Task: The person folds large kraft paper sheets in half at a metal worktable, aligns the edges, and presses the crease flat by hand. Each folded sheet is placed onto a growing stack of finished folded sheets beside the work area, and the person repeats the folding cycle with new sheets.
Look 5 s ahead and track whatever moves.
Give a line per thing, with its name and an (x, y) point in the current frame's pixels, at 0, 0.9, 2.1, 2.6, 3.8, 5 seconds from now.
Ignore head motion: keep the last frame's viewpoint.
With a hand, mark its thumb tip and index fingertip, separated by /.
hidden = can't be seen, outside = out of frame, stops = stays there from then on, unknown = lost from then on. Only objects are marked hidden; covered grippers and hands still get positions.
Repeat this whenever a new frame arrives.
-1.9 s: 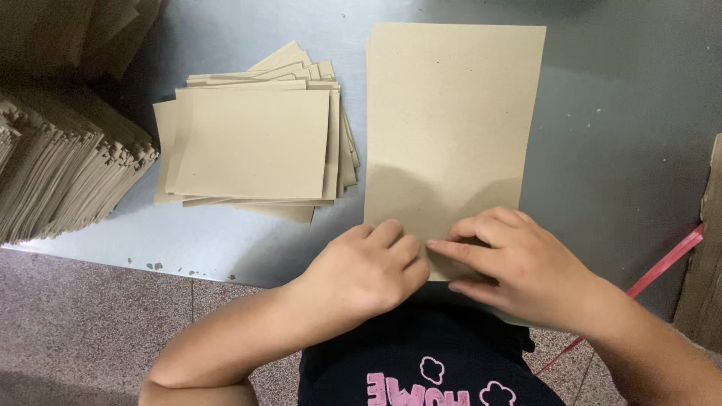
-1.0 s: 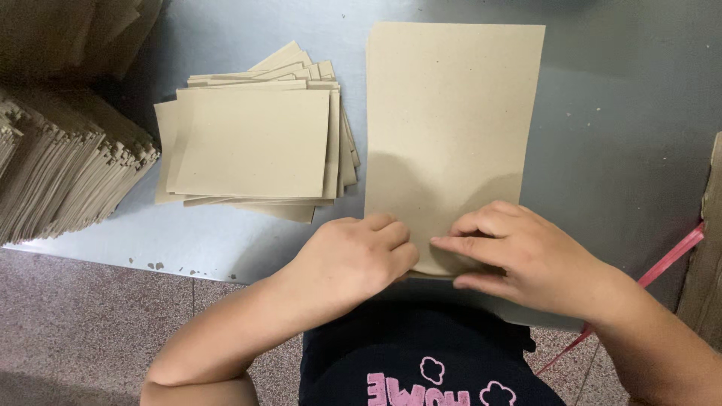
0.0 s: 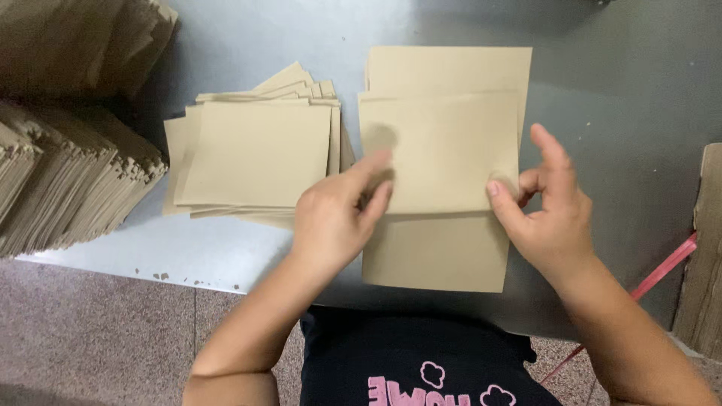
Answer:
kraft paper sheet: (440, 153) (436, 147) (250, 157) (250, 157) (250, 157) hidden
kraft paper sheet: (435, 248) (435, 248) (442, 164) (444, 155) (441, 150) (253, 158)
left hand: (388, 186)/(382, 150) (400, 227)/(406, 174) (400, 292)/(396, 272) (390, 232)/(394, 217) (398, 179)/(389, 145) (247, 207)/(250, 194)
right hand: (493, 188)/(539, 131) (498, 256)/(518, 228) (446, 295)/(438, 274) (469, 273)/(471, 239) (491, 172)/(515, 138) (444, 300)/(432, 269)

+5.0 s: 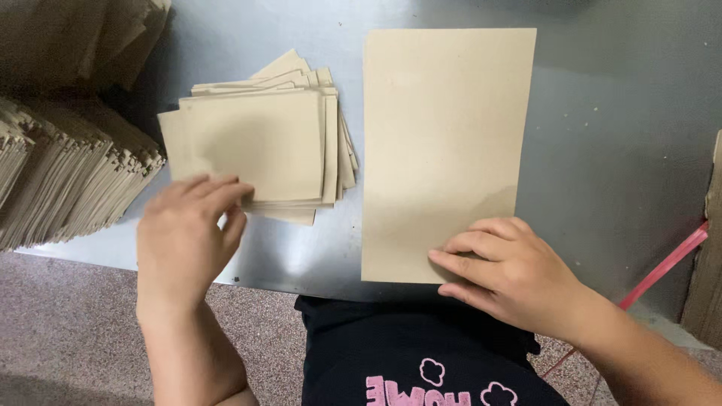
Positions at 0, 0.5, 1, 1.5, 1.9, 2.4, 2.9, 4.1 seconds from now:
kraft paper sheet: (444, 152) (444, 151) (444, 150) (443, 148) (443, 146) (431, 148) (427, 140) (285, 112)
left hand: (243, 197)/(246, 185) (408, 284)/(400, 266) (400, 298)/(399, 244) (396, 291)/(398, 239) (386, 265)/(398, 249) (382, 217)/(384, 199) (378, 175)/(376, 151) (274, 179)/(276, 164)
right hand: (445, 291)/(433, 259) (445, 288)/(429, 250) (447, 295)/(440, 237) (448, 290)/(435, 233) (448, 283)/(439, 263) (519, 286)/(513, 205) (492, 166)/(536, 110) (449, 290)/(447, 263)

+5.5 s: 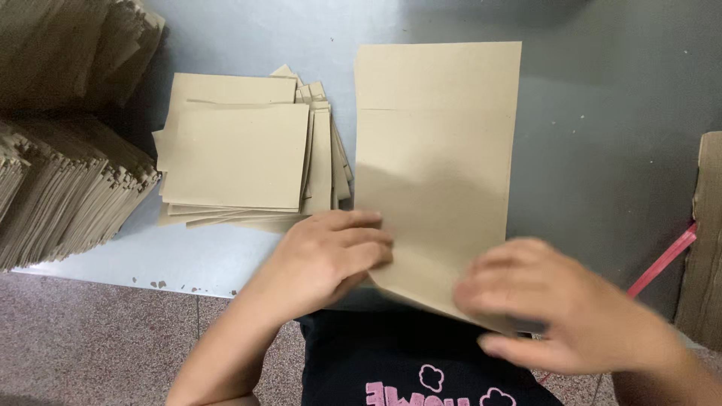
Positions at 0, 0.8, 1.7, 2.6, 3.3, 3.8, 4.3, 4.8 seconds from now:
kraft paper sheet: (433, 209) (433, 169) (433, 168) (238, 156) (238, 156) (238, 156) (238, 156) hidden
kraft paper sheet: (438, 77) (438, 77) (438, 77) (435, 162) (427, 135) (428, 136) (425, 131) (249, 154)
kraft paper sheet: hidden hidden hidden hidden (425, 248) (425, 248) (431, 229) (425, 174)
left hand: (370, 265)/(384, 250) (386, 203)/(376, 163) (388, 239)/(412, 206) (386, 265)/(404, 247) (380, 163)/(373, 123) (398, 190)/(366, 138) (389, 212)/(408, 181) (338, 263)/(338, 241)
right hand: (494, 346)/(474, 302) (478, 200)/(514, 135) (447, 301)/(459, 285) (447, 292)/(452, 284) (487, 173)/(521, 123) (434, 234)/(436, 199) (455, 305)/(440, 269) (444, 291)/(439, 271)

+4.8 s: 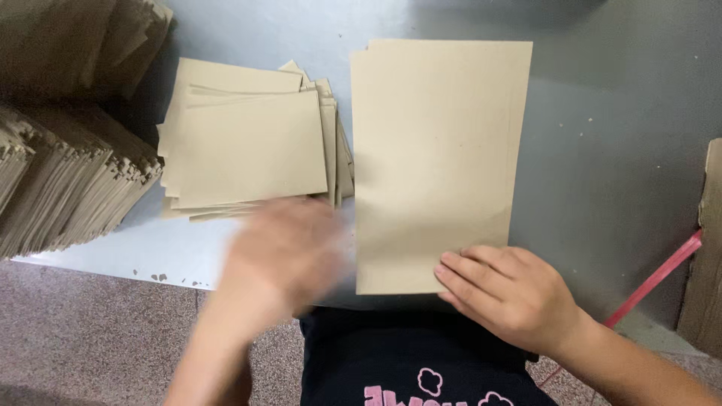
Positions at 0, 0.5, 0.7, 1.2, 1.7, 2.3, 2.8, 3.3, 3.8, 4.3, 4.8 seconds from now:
kraft paper sheet: (432, 171) (438, 161) (437, 156) (441, 161) (440, 160) (440, 158) (439, 162) (444, 217) (460, 175) (456, 166) (450, 170)
left hand: (341, 259)/(342, 237) (383, 287)/(389, 269) (384, 288)/(397, 265) (382, 288)/(393, 268) (389, 299)/(402, 263) (381, 291)/(395, 260) (376, 256)/(399, 230) (379, 244)/(400, 218) (406, 205)/(383, 128) (402, 190)/(402, 162) (377, 227)/(373, 168)
right hand: (446, 290)/(443, 270) (452, 282)/(442, 266) (454, 280)/(446, 262) (449, 288)/(446, 264) (450, 298)/(441, 263) (453, 300)/(443, 262) (454, 307)/(434, 258) (505, 237)/(494, 211) (513, 207)/(541, 154) (470, 224)/(478, 199) (494, 263)/(496, 237)

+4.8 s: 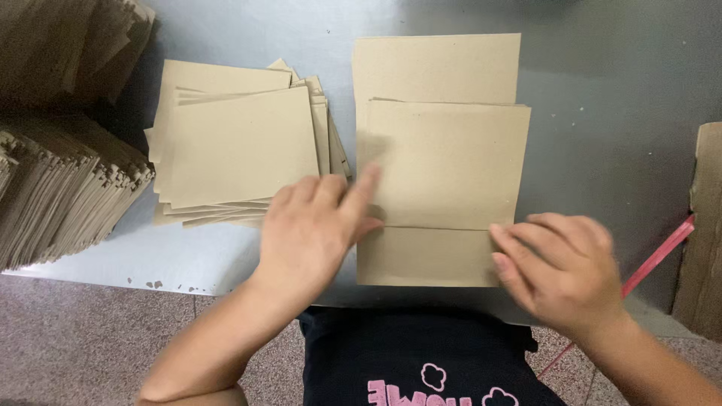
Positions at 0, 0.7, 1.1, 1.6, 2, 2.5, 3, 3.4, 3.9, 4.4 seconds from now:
kraft paper sheet: (446, 166) (230, 148) stops
kraft paper sheet: (437, 70) (437, 70) (435, 158) (438, 179) (459, 160) (440, 135) (438, 136) (412, 136) (241, 167) (235, 159)
kraft paper sheet: hidden hidden hidden hidden (438, 242) (438, 242) (438, 242) (438, 242) (438, 167) (439, 183)
left hand: (374, 226)/(368, 166) (243, 222)/(246, 186) (399, 301)/(410, 273) (378, 262)/(395, 246) (389, 182)/(358, 136) (394, 148)/(386, 124) (386, 202)/(377, 132) (380, 209)/(398, 182) (278, 225)/(278, 202) (369, 247)/(385, 231)
right hand: (492, 256)/(494, 230) (450, 297)/(436, 264) (452, 291)/(443, 266) (489, 318)/(484, 287) (516, 202)/(554, 119) (496, 169)/(527, 112) (497, 230)/(514, 196) (450, 301)/(443, 268) (449, 298)/(433, 264) (482, 317)/(473, 286)

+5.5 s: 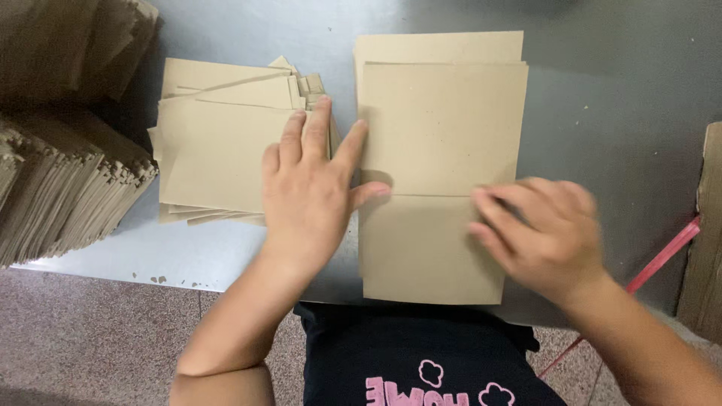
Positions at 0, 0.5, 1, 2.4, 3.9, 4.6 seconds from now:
kraft paper sheet: (442, 130) (352, 127) (238, 152) stops
kraft paper sheet: (431, 246) (437, 200) (435, 158) (436, 156) (436, 153) (431, 150)
left hand: (382, 188)/(359, 121) (312, 192)/(322, 171) (382, 303)/(379, 285) (390, 292)/(395, 252) (388, 207)/(330, 138) (398, 212)/(373, 160)
right hand: (472, 227)/(480, 195) (455, 296)/(449, 274) (448, 285)/(446, 271) (443, 290)/(439, 256) (494, 200)/(511, 153) (421, 255)/(423, 216)

